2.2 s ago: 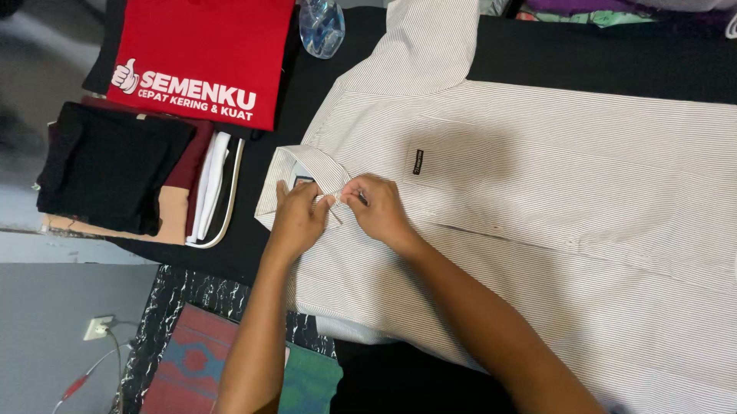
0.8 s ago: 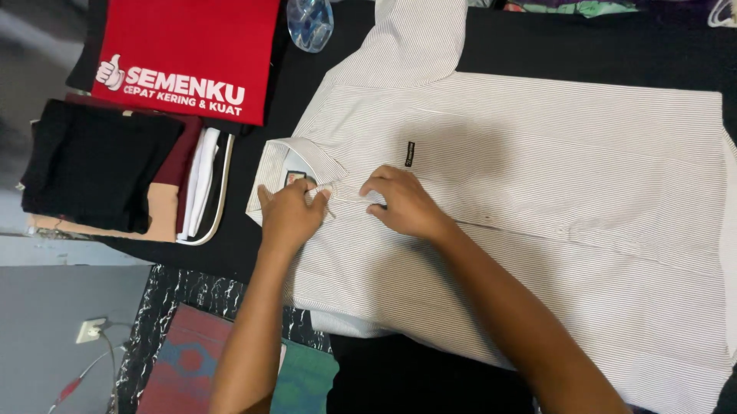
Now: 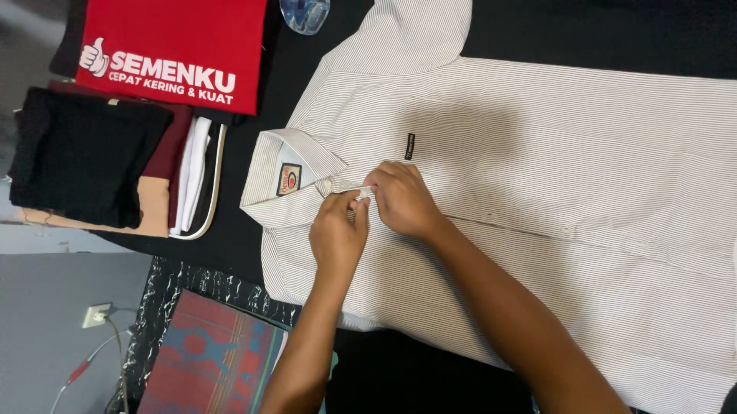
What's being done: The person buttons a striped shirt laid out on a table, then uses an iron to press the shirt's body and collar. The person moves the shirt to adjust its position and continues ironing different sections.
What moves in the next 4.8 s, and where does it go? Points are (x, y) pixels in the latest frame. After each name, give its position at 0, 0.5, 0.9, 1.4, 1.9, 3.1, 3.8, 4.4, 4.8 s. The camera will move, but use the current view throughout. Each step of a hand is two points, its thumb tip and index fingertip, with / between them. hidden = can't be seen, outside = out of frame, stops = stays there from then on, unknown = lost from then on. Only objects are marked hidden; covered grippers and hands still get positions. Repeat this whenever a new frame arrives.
left hand: (366, 202)/(360, 197) (357, 202)/(361, 199) (359, 199)/(353, 196) (359, 198)/(339, 189) (360, 201)/(342, 191) (357, 205)/(359, 200) (366, 223)/(362, 199) (368, 229)/(363, 208) (370, 233)/(362, 208)
right hand: (372, 190)/(370, 192) (371, 201)/(369, 194) (370, 194)/(369, 192) (370, 191)/(365, 189) (371, 203)/(366, 192) (369, 199)/(371, 197) (384, 220)/(371, 208) (411, 232)/(398, 209) (426, 214)/(424, 213)

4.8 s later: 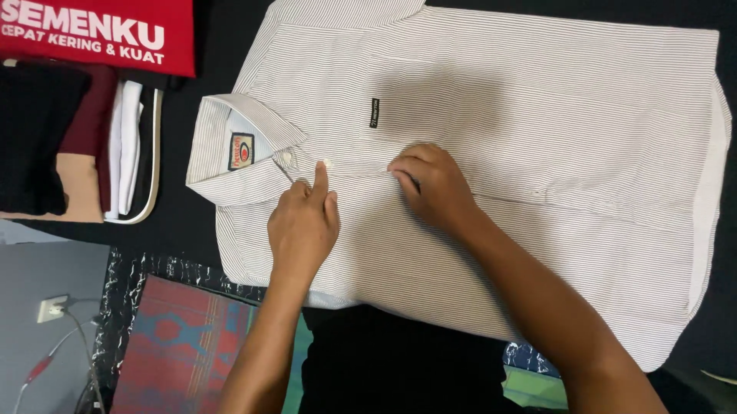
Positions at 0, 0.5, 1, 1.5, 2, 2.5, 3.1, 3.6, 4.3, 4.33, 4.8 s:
white striped button-up shirt: (474, 178) (481, 174) (445, 160) (450, 151) (464, 146) (465, 143) (466, 138) (467, 144) (459, 158) (460, 156) (465, 153)
left hand: (331, 194)/(322, 166) (401, 193)/(397, 175) (407, 184)/(401, 172) (459, 189)/(455, 175) (473, 177)/(470, 177) (471, 172)/(449, 171) (468, 167)/(463, 146) (469, 168)/(466, 165) (459, 178)/(454, 182) (461, 178)/(454, 182) (469, 188)/(469, 171)
right hand: (393, 172)/(392, 171) (405, 167)/(405, 167) (450, 177)/(447, 167) (461, 161)/(467, 161) (467, 159)/(473, 164) (467, 160)/(471, 163) (460, 175)/(471, 162) (465, 176)/(472, 165) (463, 179)/(467, 174) (463, 179)/(468, 174) (465, 174)/(471, 175)

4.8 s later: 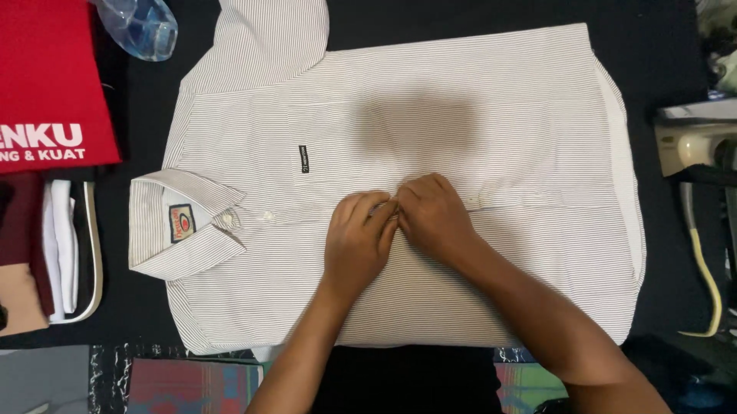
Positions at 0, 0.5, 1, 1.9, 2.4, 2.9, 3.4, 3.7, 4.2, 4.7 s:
white striped button-up shirt: (389, 186) (396, 193) (393, 186) (383, 196) stops
left hand: (397, 217)/(394, 202) (398, 227)/(399, 200) (396, 234)/(400, 201) (466, 191)/(461, 188) (468, 193)/(466, 196) (473, 199)/(468, 200) (471, 209)/(471, 200) (474, 208)/(473, 200) (472, 212)/(471, 207) (470, 212)/(475, 200)
right hand: (397, 205)/(402, 205) (416, 222)/(408, 217) (441, 216)/(432, 191) (497, 182)/(510, 185) (473, 204)/(480, 199) (475, 208)/(483, 206) (475, 206)/(485, 184) (480, 206)/(487, 202) (479, 203)/(490, 206) (478, 200)/(485, 211)

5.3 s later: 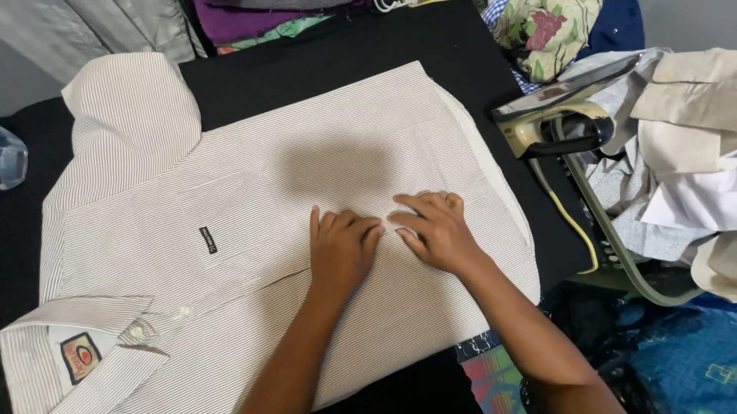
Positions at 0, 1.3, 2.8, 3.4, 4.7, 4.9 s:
white striped button-up shirt: (293, 251) (298, 237) (298, 237) (299, 234) (291, 239) (292, 241)
left hand: (380, 229)/(377, 223) (429, 192)/(427, 190) (431, 197)/(435, 191) (432, 200)/(434, 194) (427, 213)/(429, 193) (427, 213)/(429, 193)
right hand: (395, 229)/(390, 218) (440, 206)/(444, 201) (435, 198)/(443, 196) (437, 196)/(445, 193) (440, 198)/(438, 197) (445, 197)/(435, 196)

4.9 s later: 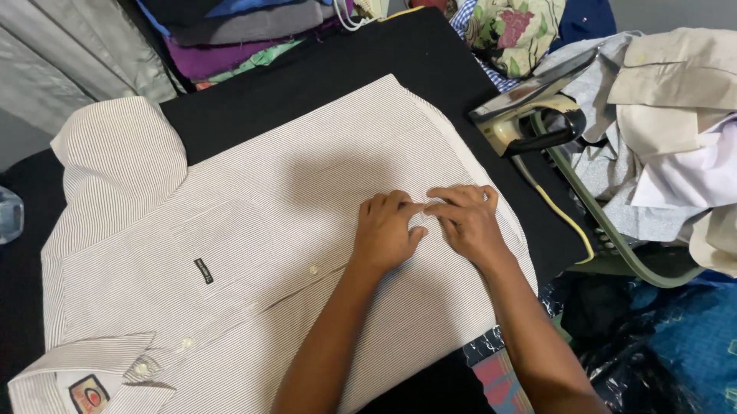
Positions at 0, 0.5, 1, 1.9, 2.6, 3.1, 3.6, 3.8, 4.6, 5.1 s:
white striped button-up shirt: (293, 269) (289, 266) (292, 259) (290, 273) (276, 268) (295, 285) (291, 286) (275, 301) (278, 285) (281, 284)
left hand: (421, 231)/(422, 210) (421, 236)/(422, 211) (414, 257)/(414, 227) outside outside outside outside outside (10, 282)/(18, 291) (7, 284)/(18, 287)
right hand: (437, 213)/(426, 213) (448, 216)/(424, 216) (447, 213)/(433, 211) (516, 267)/(528, 283) (492, 249)/(506, 265) (518, 273)/(525, 279) (522, 270)/(531, 278) (518, 234)/(523, 238) (83, 147)/(63, 136) (47, 147)/(54, 145)

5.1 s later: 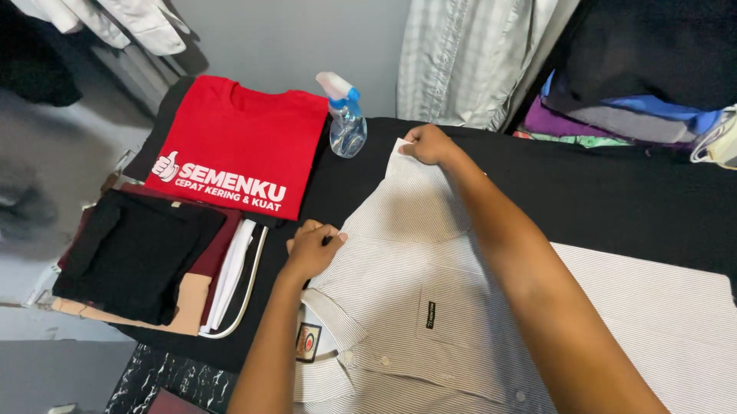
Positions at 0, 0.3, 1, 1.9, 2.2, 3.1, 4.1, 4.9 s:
white striped button-up shirt: (489, 356) (493, 362) (504, 365) (520, 390) stops
left hand: (343, 237)/(340, 238) (342, 239)/(340, 244) (346, 241)/(339, 246) (491, 303)/(471, 262) (538, 331)/(511, 283) (592, 326)/(567, 277) (581, 294)/(557, 252) (572, 316)/(576, 278)
right hand: (401, 149)/(402, 148) (406, 144)/(411, 146) (426, 196)/(430, 168) outside outside outside outside (729, 312)/outside

